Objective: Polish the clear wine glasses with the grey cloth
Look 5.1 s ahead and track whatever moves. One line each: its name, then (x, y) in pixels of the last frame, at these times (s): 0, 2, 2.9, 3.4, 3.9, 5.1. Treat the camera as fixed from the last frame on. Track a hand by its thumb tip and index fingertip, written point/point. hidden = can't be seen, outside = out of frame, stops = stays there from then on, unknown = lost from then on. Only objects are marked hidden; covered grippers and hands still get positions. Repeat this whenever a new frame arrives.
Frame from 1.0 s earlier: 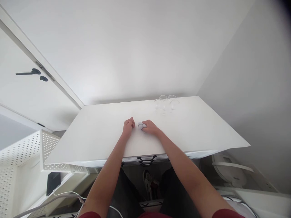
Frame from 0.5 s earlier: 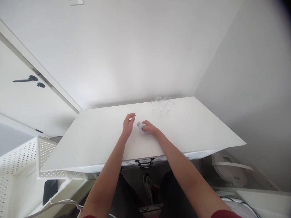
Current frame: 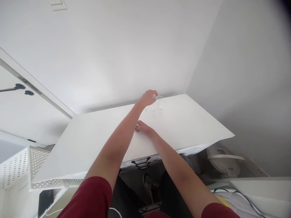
bunch of clear wine glasses: (156, 105) (153, 107) (137, 110) (131, 111) (124, 114) (93, 132)
left hand: (154, 99)/(157, 97) (150, 107)/(156, 107) (134, 110)/(138, 109) (129, 111)/(132, 110) (122, 114)/(124, 113) (95, 132)/(98, 126)

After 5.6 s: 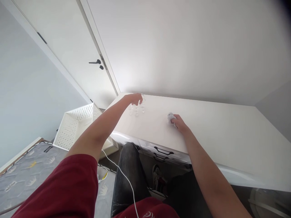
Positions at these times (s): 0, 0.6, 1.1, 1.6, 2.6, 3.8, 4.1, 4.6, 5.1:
grey cloth: (171, 119) (170, 118) (171, 119) (171, 118) (172, 116) (172, 113) (172, 112) (185, 108) (181, 108)
clear wine glass: hidden hidden hidden (138, 108) (138, 108) (143, 113) (153, 115) (170, 102) (171, 102)
left hand: (138, 107)/(141, 104) (139, 107)/(143, 104) (142, 101)/(145, 98) (154, 112)/(152, 117) (137, 113)/(136, 112) (138, 112)/(140, 112) (149, 115)/(149, 112) (171, 99)/(171, 96) (174, 102)/(176, 98)

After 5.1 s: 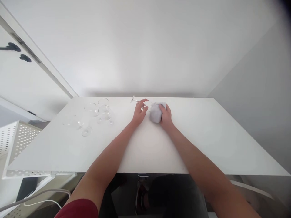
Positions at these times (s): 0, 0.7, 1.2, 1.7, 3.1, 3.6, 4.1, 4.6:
grey cloth: (156, 112) (151, 111) (151, 110) (150, 109) (155, 107) (153, 107) (154, 108) (162, 107)
clear wine glass: (144, 106) (147, 107) (146, 108) (145, 107) (150, 106) (147, 106) (149, 107) (154, 105)
left hand: (147, 106)/(148, 101) (148, 106)/(152, 102) (147, 104)/(148, 103) (144, 103)/(145, 102) (149, 106)/(148, 100) (142, 102)/(146, 102) (147, 104)/(145, 104) (146, 104)/(146, 105)
right hand: (159, 105)/(160, 106) (150, 115)/(156, 98) (149, 113)/(151, 100) (148, 114)/(151, 100) (157, 106)/(159, 99) (152, 110)/(155, 99) (153, 109)/(157, 96) (164, 103)/(167, 99)

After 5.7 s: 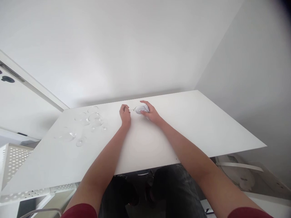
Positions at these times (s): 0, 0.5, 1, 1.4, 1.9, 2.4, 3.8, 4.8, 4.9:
grey cloth: (142, 110) (158, 104) (151, 103) (148, 104) (152, 108) (146, 96) (143, 105) (139, 112) (140, 112)
clear wine glass: hidden (149, 107) (148, 107) (146, 105) (150, 109) (143, 103) (144, 101) (136, 105) (135, 105)
right hand: (142, 110)/(142, 102) (159, 98)/(161, 96) (157, 100)/(153, 100) (154, 99)/(149, 100) (155, 99)/(153, 103) (147, 104)/(144, 97) (142, 105)/(142, 106) (138, 110)/(139, 113) (137, 110)/(139, 112)

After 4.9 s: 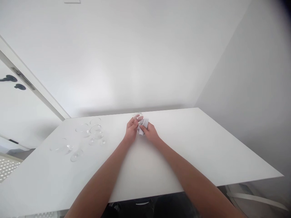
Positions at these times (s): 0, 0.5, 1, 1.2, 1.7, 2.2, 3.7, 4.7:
grey cloth: (143, 127) (143, 126) (144, 125) (149, 123) (147, 126) (148, 124) (142, 131) (166, 127)
clear wine glass: (138, 119) (138, 119) (138, 119) (138, 119) (138, 121) (139, 121) (142, 120) (170, 114)
left hand: (136, 119)/(140, 116) (137, 119)/(139, 116) (137, 120)/(139, 115) (136, 121)/(137, 114) (142, 125)/(138, 115) (143, 125)/(138, 115) (143, 123)/(139, 114) (135, 118)/(139, 123)
right hand: (140, 125)/(142, 127) (140, 125)/(142, 127) (142, 124)/(143, 127) (150, 119)/(149, 121) (144, 123)/(145, 124) (146, 122)/(148, 125) (145, 134)/(141, 130) (168, 128)/(166, 123)

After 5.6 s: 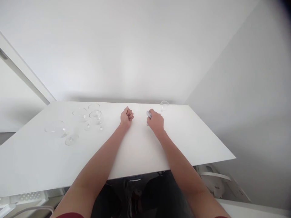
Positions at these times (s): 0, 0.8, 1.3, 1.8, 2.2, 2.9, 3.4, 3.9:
grey cloth: (149, 116) (154, 118) (100, 125) (147, 111) (143, 115) (144, 112) (140, 107) (140, 110)
clear wine glass: (96, 119) (96, 119) (95, 118) (143, 100) (133, 108) stops
left hand: (129, 106)/(126, 115) (131, 107)/(128, 114) (130, 107)/(127, 114) (136, 111)/(135, 108) (128, 104)/(131, 104) (124, 104)/(127, 104) (129, 105)/(131, 104) (127, 105)/(131, 105)
right hand: (150, 118)/(149, 115) (155, 120)/(155, 118) (101, 129)/(93, 120) (147, 104)/(147, 106) (146, 106)/(140, 108) (148, 107)/(149, 111) (142, 110)/(143, 106) (141, 109)/(138, 108)

